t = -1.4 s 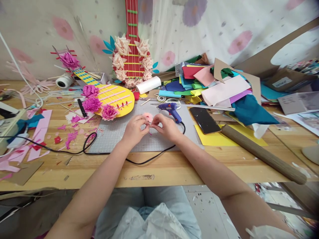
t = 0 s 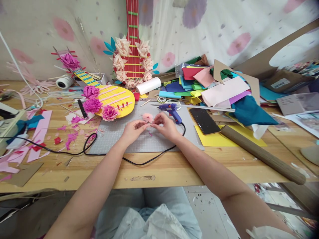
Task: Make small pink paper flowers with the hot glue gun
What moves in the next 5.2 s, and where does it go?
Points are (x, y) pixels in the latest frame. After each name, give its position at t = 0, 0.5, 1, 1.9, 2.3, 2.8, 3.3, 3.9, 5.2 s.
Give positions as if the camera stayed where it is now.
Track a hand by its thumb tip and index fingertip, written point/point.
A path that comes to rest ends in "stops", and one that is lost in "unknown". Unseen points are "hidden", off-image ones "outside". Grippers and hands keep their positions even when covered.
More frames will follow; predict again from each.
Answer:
blue hot glue gun: (170, 109) (170, 109) (170, 109) (170, 109) (179, 103) (163, 118) (163, 118) (163, 120) (172, 110)
small pink paper petal: (150, 124) (149, 125) (149, 125) (142, 123) (141, 123) (141, 123) (141, 124) (141, 123) (141, 118)
left hand: (149, 125)/(148, 125) (151, 126)/(148, 127) (150, 128)/(149, 128) (144, 123)/(141, 124) (143, 122)/(141, 123) (142, 122)/(141, 124) (143, 123)/(142, 124) (143, 122)/(141, 124) (142, 118)/(140, 118)
right hand: (150, 125)/(156, 121) (152, 126)/(153, 124) (151, 126)/(156, 123) (169, 117)/(175, 114) (172, 109)/(173, 113) (157, 125)/(159, 126) (157, 125)/(158, 126) (157, 126)/(159, 126) (168, 114)/(172, 116)

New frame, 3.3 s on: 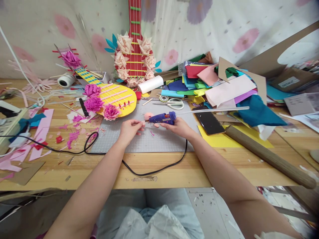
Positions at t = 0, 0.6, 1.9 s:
blue hot glue gun: (165, 118) (165, 119) (175, 109)
right hand: (159, 125)/(160, 125) (160, 126)/(161, 125) (170, 113)/(175, 115)

